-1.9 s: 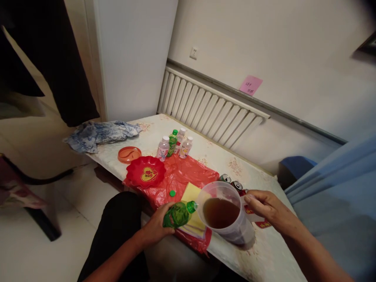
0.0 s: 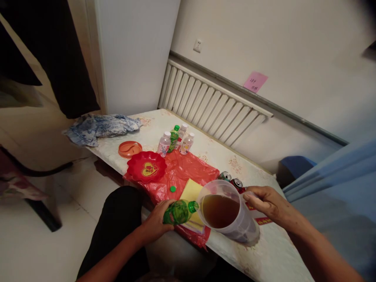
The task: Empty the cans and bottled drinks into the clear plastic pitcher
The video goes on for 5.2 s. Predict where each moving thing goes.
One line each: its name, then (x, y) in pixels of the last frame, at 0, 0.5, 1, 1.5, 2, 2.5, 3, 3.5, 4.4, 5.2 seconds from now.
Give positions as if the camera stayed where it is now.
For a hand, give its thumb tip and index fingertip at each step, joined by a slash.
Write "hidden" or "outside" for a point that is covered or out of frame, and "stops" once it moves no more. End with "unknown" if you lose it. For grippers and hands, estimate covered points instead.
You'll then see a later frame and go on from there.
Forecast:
clear plastic pitcher: (229, 212) (228, 212) (228, 213) (228, 213) (228, 213) (228, 214) (228, 213) (227, 213) (226, 213) (203, 174)
green plastic tea bottle: (179, 212) (179, 213) (179, 212) (179, 213) (179, 213) (179, 213) (178, 214) (178, 214) (178, 214) (171, 208)
right hand: (241, 195)/(253, 208) (241, 195)/(250, 208) (241, 195)/(253, 208) (240, 195)/(253, 207) (240, 196)/(252, 207) (239, 195)/(252, 206) (239, 195)/(252, 206) (238, 196)/(252, 207) (237, 195)/(250, 207) (224, 162)/(229, 175)

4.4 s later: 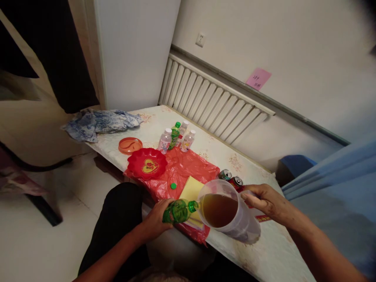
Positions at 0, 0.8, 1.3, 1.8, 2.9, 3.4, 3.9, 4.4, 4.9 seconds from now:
clear plastic pitcher: (229, 211) (205, 173) (188, 155) stops
green plastic tea bottle: (179, 211) (172, 205) (169, 207) (169, 210) (173, 210) (182, 214) (187, 216) (193, 220) (197, 222)
green bottle cap: (173, 186) (173, 186) (173, 186) (173, 186) (190, 194) (202, 202) (208, 205) (219, 203) (223, 203)
left hand: (168, 225)/(176, 201) (167, 220)/(171, 194) (164, 224)/(170, 196) (163, 229)/(171, 201) (168, 227)/(176, 200) (175, 232)/(184, 206) (180, 234)/(190, 213) (190, 237)/(200, 210) (199, 236)/(203, 212)
right hand: (240, 194)/(252, 206) (227, 160)/(231, 174) (206, 154)/(205, 162) (210, 166)/(204, 169) (191, 196)/(187, 191) (200, 205)/(196, 199) (206, 206)/(202, 202) (220, 203)/(214, 200) (224, 204)/(218, 200)

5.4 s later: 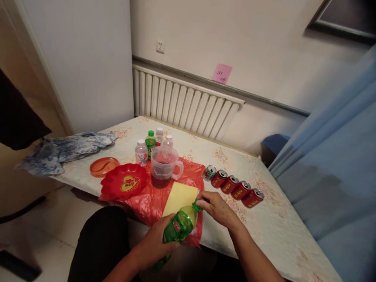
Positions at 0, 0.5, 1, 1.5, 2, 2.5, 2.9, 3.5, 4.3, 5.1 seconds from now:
green plastic tea bottle: (178, 230) (182, 218) (200, 210) (231, 196) (226, 185) (219, 184) (218, 183) (213, 176) stops
green bottle cap: (197, 206) (195, 194) (215, 189) (248, 182) (241, 172) (229, 173) (227, 171) (220, 165) stops
left hand: (175, 245)/(181, 215) (185, 237)/(185, 206) (197, 224)/(195, 200) (177, 200)/(177, 199) stops
right hand: (195, 202)/(198, 207) (193, 225)/(190, 203) (200, 218)/(202, 202) (232, 198)/(234, 189) (226, 185)/(228, 180) (216, 189)/(221, 184) (212, 194)/(215, 189) (206, 186)/(212, 182) stops

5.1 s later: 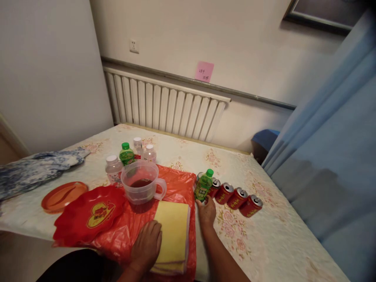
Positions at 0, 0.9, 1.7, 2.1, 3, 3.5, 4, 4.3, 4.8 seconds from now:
right hand: (199, 199)/(206, 195) (209, 199)/(209, 194) (221, 207)/(221, 200) (214, 205)/(211, 197) (222, 207)/(219, 200) (230, 212)/(227, 206) (234, 213)/(231, 205) (247, 220)/(244, 216) (247, 211)/(252, 211)

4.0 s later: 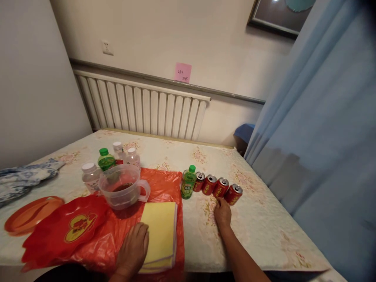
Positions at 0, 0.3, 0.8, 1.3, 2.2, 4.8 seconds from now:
clear bottle with white and pink label: (92, 179) (92, 179) (92, 179) (92, 179) (92, 179) (114, 212)
white bottle cap: (89, 167) (89, 167) (89, 167) (89, 167) (89, 167) (146, 181)
left hand: (147, 232)/(148, 228) (147, 232)/(149, 228) (148, 232)/(149, 227) (148, 232)/(149, 228) (145, 235)/(149, 234) (135, 227)/(146, 231)
right hand: (219, 204)/(216, 198) (231, 209)/(228, 205) (230, 200)/(235, 200) (230, 199)/(235, 199) (227, 213)/(230, 210) (124, 184)/(133, 183)

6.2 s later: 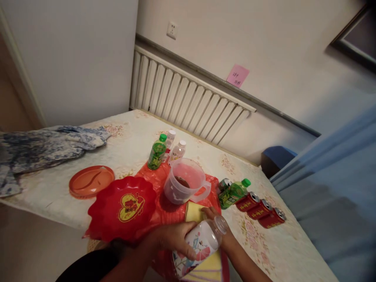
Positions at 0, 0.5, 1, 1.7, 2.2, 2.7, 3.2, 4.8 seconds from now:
clear plastic pitcher: (184, 182) (184, 182) (184, 183) (181, 169) (221, 168) (245, 217) (241, 222) (237, 216)
clear bottle with white and pink label: (199, 244) (198, 244) (197, 240) (196, 242) (190, 216) (189, 211) stops
left hand: (196, 265)/(203, 238) (193, 265)/(200, 238) (190, 265)/(200, 232) (185, 271)/(197, 234) (184, 239)/(191, 203) (187, 229)/(189, 199) (186, 230)/(190, 200) (184, 231)/(191, 203)
right hand: (203, 221)/(199, 213) (202, 223)/(199, 218) (205, 191)/(201, 191) (202, 168)/(207, 179) (252, 160)/(263, 175) (273, 197)/(272, 204) (264, 203)/(267, 213) (253, 195)/(258, 204)

